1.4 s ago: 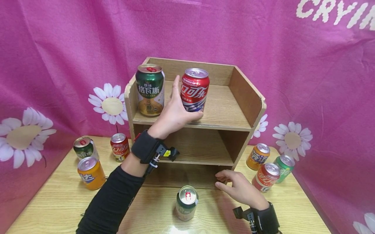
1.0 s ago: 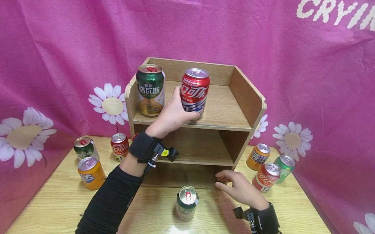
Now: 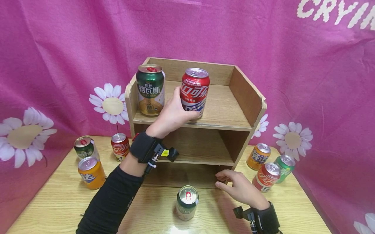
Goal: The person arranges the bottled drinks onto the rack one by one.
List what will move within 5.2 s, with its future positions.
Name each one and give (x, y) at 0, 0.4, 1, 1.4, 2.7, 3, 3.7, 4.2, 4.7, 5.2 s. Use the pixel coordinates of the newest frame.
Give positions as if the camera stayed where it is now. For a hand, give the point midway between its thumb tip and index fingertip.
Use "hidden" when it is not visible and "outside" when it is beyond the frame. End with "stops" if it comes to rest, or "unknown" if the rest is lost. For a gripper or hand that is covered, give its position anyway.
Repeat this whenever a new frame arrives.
left hand: (195, 101) (195, 100) (195, 99) (194, 99) (194, 99) (185, 108) (163, 160) (145, 160) (134, 157) (137, 156)
right hand: (216, 178) (216, 178) (216, 177) (216, 178) (216, 178) (215, 179) (210, 182) (196, 191) (186, 199) (185, 202)

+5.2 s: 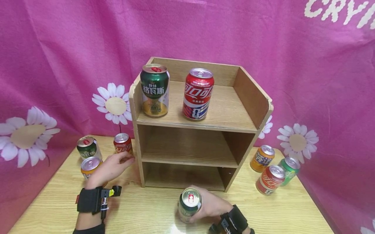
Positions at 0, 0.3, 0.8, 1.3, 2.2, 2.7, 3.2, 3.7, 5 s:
green and gold kvass can: (189, 205) (189, 204) (192, 195) (205, 185) (239, 148) (247, 121) (247, 110) (241, 106) (239, 99)
right hand: (187, 204) (186, 204) (188, 192) (200, 178) (231, 143) (240, 115) (240, 103) (236, 97) (236, 97)

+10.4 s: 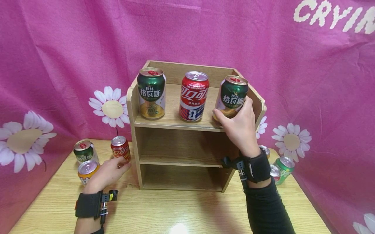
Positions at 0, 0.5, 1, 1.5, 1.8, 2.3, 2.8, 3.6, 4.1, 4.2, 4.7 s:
right hand: (228, 104) (231, 103) (232, 102) (233, 102) (233, 103) (233, 103) (233, 103) (234, 103) (237, 107) (238, 111) (256, 134)

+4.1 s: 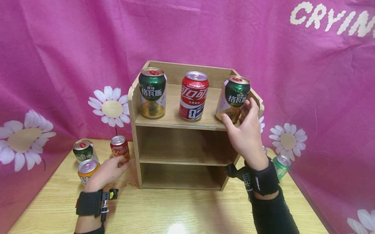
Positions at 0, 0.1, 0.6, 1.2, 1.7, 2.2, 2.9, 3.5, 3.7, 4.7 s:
red Coca-Cola can: (270, 171) (270, 171) (270, 171) (270, 171) (270, 171) (259, 174) (259, 173) (258, 173) (258, 172) (253, 161)
right hand: (236, 107) (237, 110) (254, 133) (264, 152) (262, 162) (263, 163) (264, 164) (265, 166) (264, 166) (258, 160)

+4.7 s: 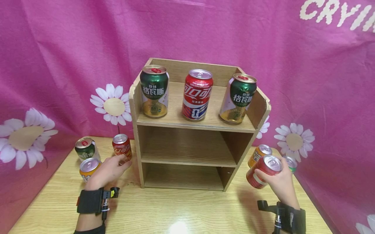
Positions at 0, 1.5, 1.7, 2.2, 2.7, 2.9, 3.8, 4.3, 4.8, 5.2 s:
red Coca-Cola can: (264, 172) (226, 164) (218, 160) (202, 155) (195, 150) (195, 149) (192, 147) (188, 146) (184, 145) (180, 144)
right hand: (263, 161) (224, 156) (217, 151) (201, 145) (194, 140) (195, 138) (191, 147) (187, 147) (183, 146) (179, 145)

